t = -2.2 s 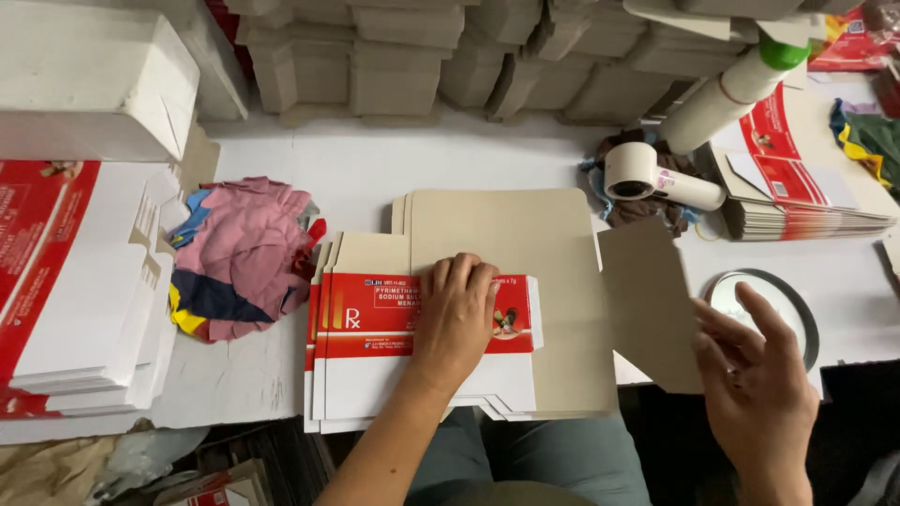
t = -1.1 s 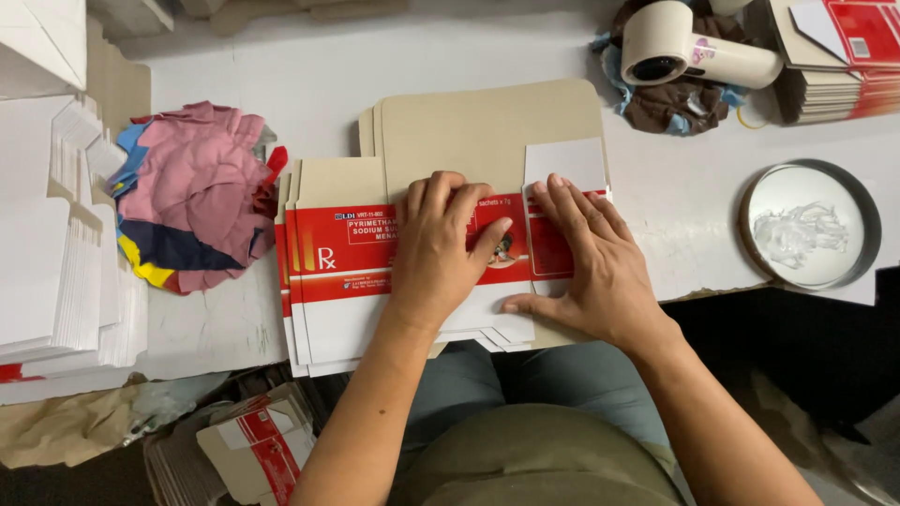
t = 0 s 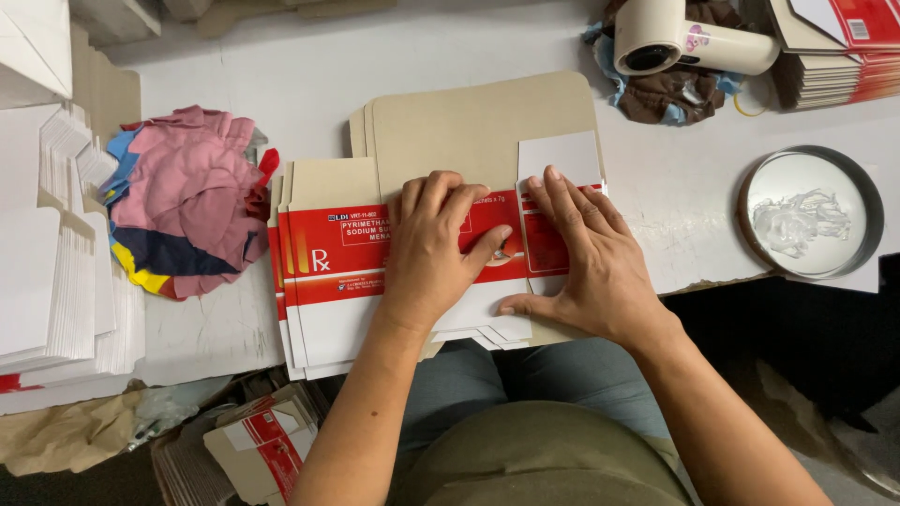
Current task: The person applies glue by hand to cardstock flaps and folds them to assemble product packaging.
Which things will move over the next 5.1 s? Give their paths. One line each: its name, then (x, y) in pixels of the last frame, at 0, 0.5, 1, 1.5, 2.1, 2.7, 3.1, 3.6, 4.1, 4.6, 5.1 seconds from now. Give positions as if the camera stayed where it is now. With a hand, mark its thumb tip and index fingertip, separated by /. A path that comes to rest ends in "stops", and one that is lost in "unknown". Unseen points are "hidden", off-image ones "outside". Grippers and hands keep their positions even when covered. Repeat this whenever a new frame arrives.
red and white cardstock carton: hidden hidden hidden outside outside (428, 223) (434, 227) (446, 224) (430, 227) stops
left hand: (511, 233)/(485, 193) (514, 227)/(497, 173) (546, 293)/(523, 262) (539, 275)/(515, 185) (536, 263)/(511, 180) (295, 201)/(279, 152) (359, 231)/(325, 178) (410, 258)/(362, 187) (473, 212)/(464, 189) (479, 210)/(459, 190) (480, 208)/(466, 184)
right hand: (500, 317)/(545, 175) (523, 268)/(557, 172) (553, 240)/(572, 165) outside outside (505, 278)/(529, 192) (493, 305)/(536, 199) (497, 314)/(547, 199) (601, 288)/(659, 209) (724, 267)/(774, 223) (727, 269)/(754, 251)

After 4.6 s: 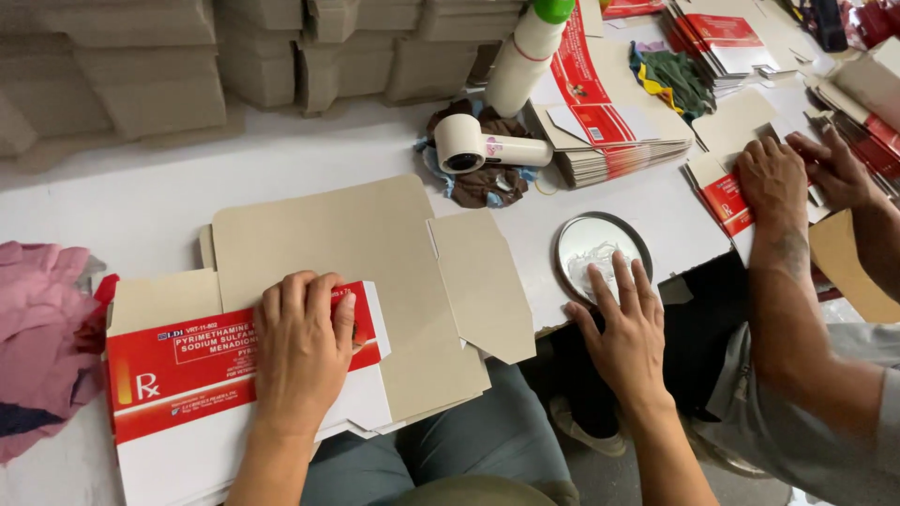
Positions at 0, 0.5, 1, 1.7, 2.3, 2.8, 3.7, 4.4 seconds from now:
red and white cardstock carton: (302, 323) (309, 320) (314, 330) (320, 325) (316, 321) (316, 330) stops
pink patchwork cloth pad: (39, 344) (39, 344) (39, 344) (39, 344) (39, 344) (39, 344) outside (313, 361)
left hand: (353, 298)/(334, 283) (355, 296)/(338, 276) (360, 304)/(347, 288) (364, 301)/(349, 290) (359, 300)/(346, 290) (351, 308)/(342, 277) (19, 341)/outside (364, 343)/(360, 287)
right hand: (571, 309)/(593, 269) (570, 311)/(583, 293) (403, 326)/(375, 295) (437, 386)/(390, 356) (447, 386)/(413, 353) (484, 344)/(498, 257) (400, 332)/(393, 272) (404, 335)/(400, 271)

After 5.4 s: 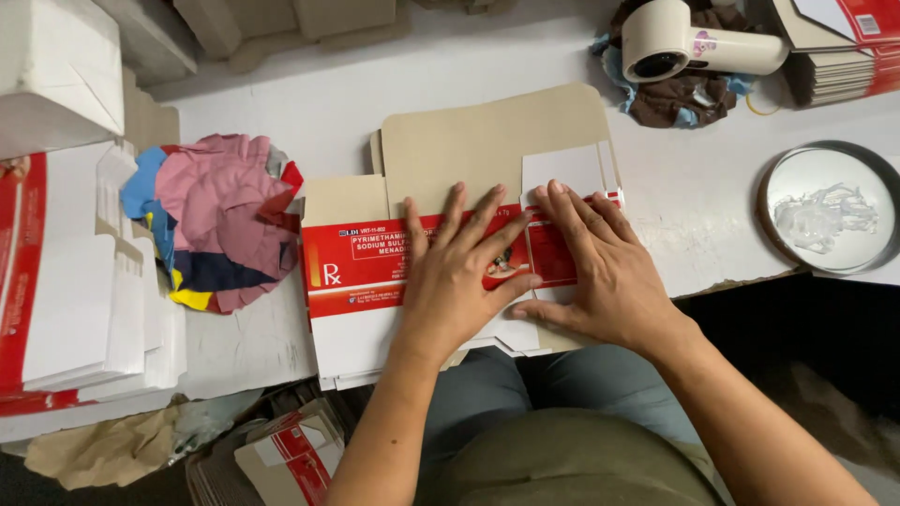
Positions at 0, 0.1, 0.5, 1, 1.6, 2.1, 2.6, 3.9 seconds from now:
red and white cardstock carton: hidden hidden hidden hidden (452, 223) (449, 226) (450, 231) (447, 242)
left hand: (539, 277)/(525, 215) (543, 284)/(527, 218) (548, 301)/(527, 231) (541, 291)/(522, 224) (330, 248)/(313, 202) (425, 275)/(370, 210) (429, 281)/(373, 212) (497, 226)/(480, 201)
right hand: (514, 318)/(558, 181) (518, 319)/(558, 184) outside unknown

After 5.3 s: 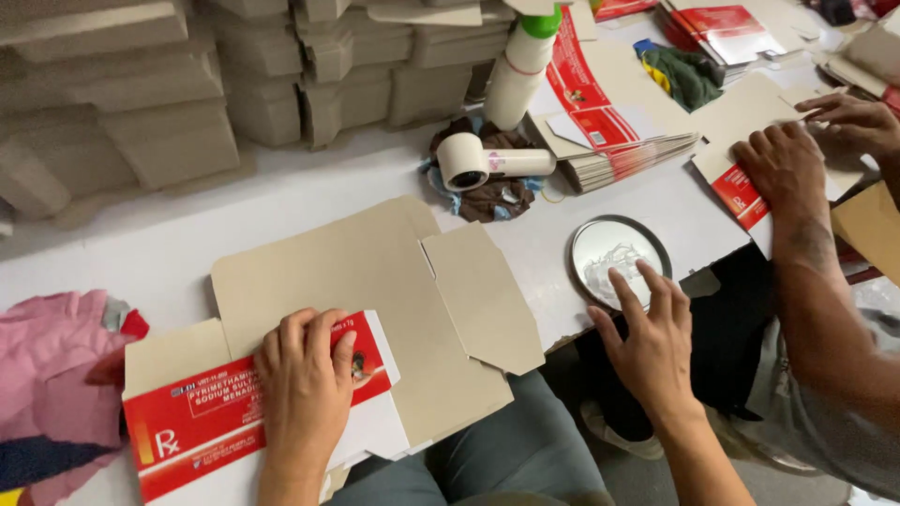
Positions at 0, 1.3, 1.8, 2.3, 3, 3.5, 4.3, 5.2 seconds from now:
right hand: (591, 312)/(613, 272) (417, 359)/(385, 317) (392, 355)/(363, 315) (425, 426)/(401, 387) (593, 319)/(600, 288) (577, 317)/(584, 295) (398, 340)/(361, 314) (465, 387)/(430, 367)

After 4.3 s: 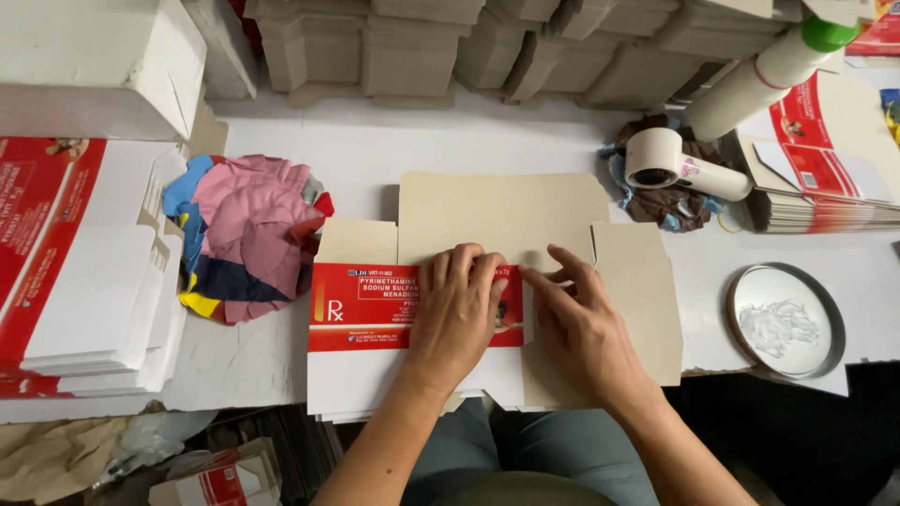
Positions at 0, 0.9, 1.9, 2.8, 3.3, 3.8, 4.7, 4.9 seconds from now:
red and white cardstock carton: hidden hidden hidden hidden hidden outside (460, 276) (456, 271)
left hand: (507, 282)/(497, 261) (505, 278)/(495, 261) (505, 284)/(498, 259) (524, 300)/(501, 245) (528, 311)/(519, 254) (538, 332)/(513, 254) (360, 235)/(347, 187) (280, 236)/(273, 193)
right hand: (546, 305)/(526, 267) (595, 374)/(575, 341) (532, 308)/(534, 250) (498, 346)/(546, 240) (496, 360)/(548, 236) outside (528, 338)/(556, 252) (521, 336)/(548, 255)

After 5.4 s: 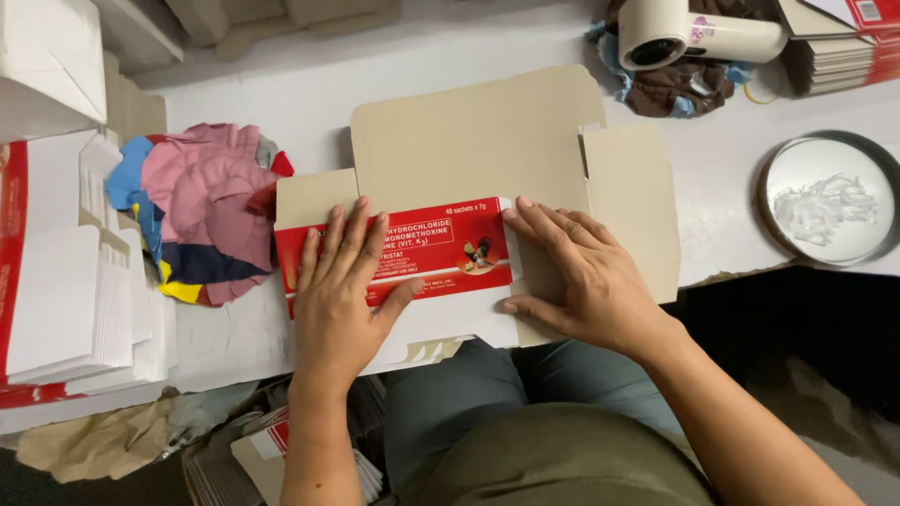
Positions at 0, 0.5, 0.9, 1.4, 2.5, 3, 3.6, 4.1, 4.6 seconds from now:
red and white cardstock carton: (439, 225) (444, 234) (442, 244) (458, 230) (455, 235) stops
left hand: (422, 280)/(379, 214) (433, 298)/(397, 224) (484, 213)/(476, 187) (508, 217)/(493, 202) (508, 214)/(494, 202) (506, 214)/(492, 203) (505, 212)/(490, 201) (501, 209)/(489, 203) (499, 220)/(497, 188)
right hand: (506, 315)/(522, 199) (509, 328)/(534, 206) (512, 326)/(533, 199) (775, 249)/(840, 200) (590, 271)/(581, 214) (545, 247)/(511, 202) (580, 318)/(528, 277) (629, 290)/(629, 240) (562, 260)/(596, 163)

